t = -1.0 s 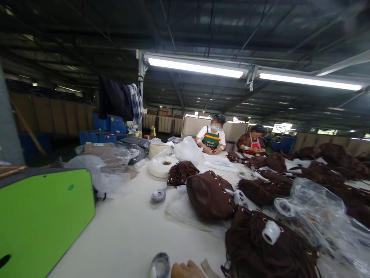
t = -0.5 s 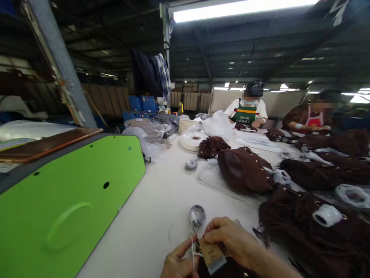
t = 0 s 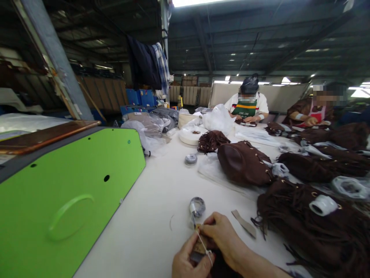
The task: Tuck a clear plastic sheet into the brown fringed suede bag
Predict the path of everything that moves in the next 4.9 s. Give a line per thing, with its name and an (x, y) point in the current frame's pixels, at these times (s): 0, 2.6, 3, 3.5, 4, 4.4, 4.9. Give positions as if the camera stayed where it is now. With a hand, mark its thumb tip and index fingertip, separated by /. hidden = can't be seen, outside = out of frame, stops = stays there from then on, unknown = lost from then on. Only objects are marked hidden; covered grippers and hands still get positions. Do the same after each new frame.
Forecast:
brown fringed suede bag: (219, 268) (267, 273) outside outside outside outside hidden
brown cardboard hang tag: (202, 244) hidden hidden hidden (179, 242) stops

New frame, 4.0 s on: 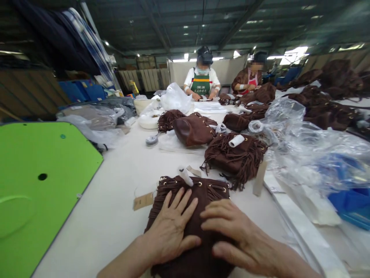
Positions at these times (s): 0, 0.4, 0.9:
brown fringed suede bag: (190, 225) (196, 232) (199, 233)
left hand: (202, 242)/(200, 201) (200, 239)/(199, 202) outside/(222, 224)
right hand: (212, 238)/(203, 221) outside/(261, 270) (249, 276)/(244, 250)

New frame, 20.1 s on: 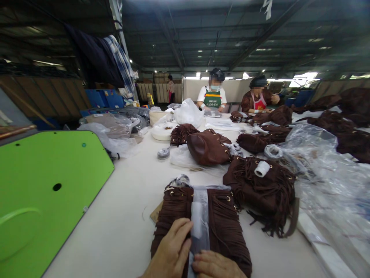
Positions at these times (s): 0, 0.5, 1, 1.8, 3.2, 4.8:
brown fringed suede bag: (201, 232) (201, 231) (202, 233) (200, 237) (201, 245) (201, 222)
clear plastic sheet: (199, 224) (203, 222) (202, 223) (201, 246) (204, 245) (203, 238)
left hand: (186, 238)/(196, 224) (204, 222)/(201, 224) (194, 261)/(203, 252) outside outside (196, 269)/(207, 258)

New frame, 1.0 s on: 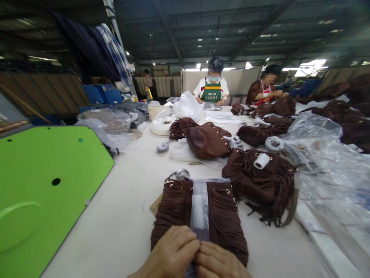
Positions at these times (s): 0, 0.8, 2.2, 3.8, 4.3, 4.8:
brown fringed suede bag: (199, 224) (198, 228) (199, 234) (199, 214) stops
clear plastic sheet: (200, 215) (199, 236) (201, 234) (201, 229) (202, 224) (199, 213)
left hand: (191, 250)/(201, 241) outside/(201, 273) outside/(205, 275) (193, 257)/(205, 247) (197, 265)/(206, 252) (197, 255)/(199, 243)
right hand: (204, 273)/(195, 273) outside outside unknown

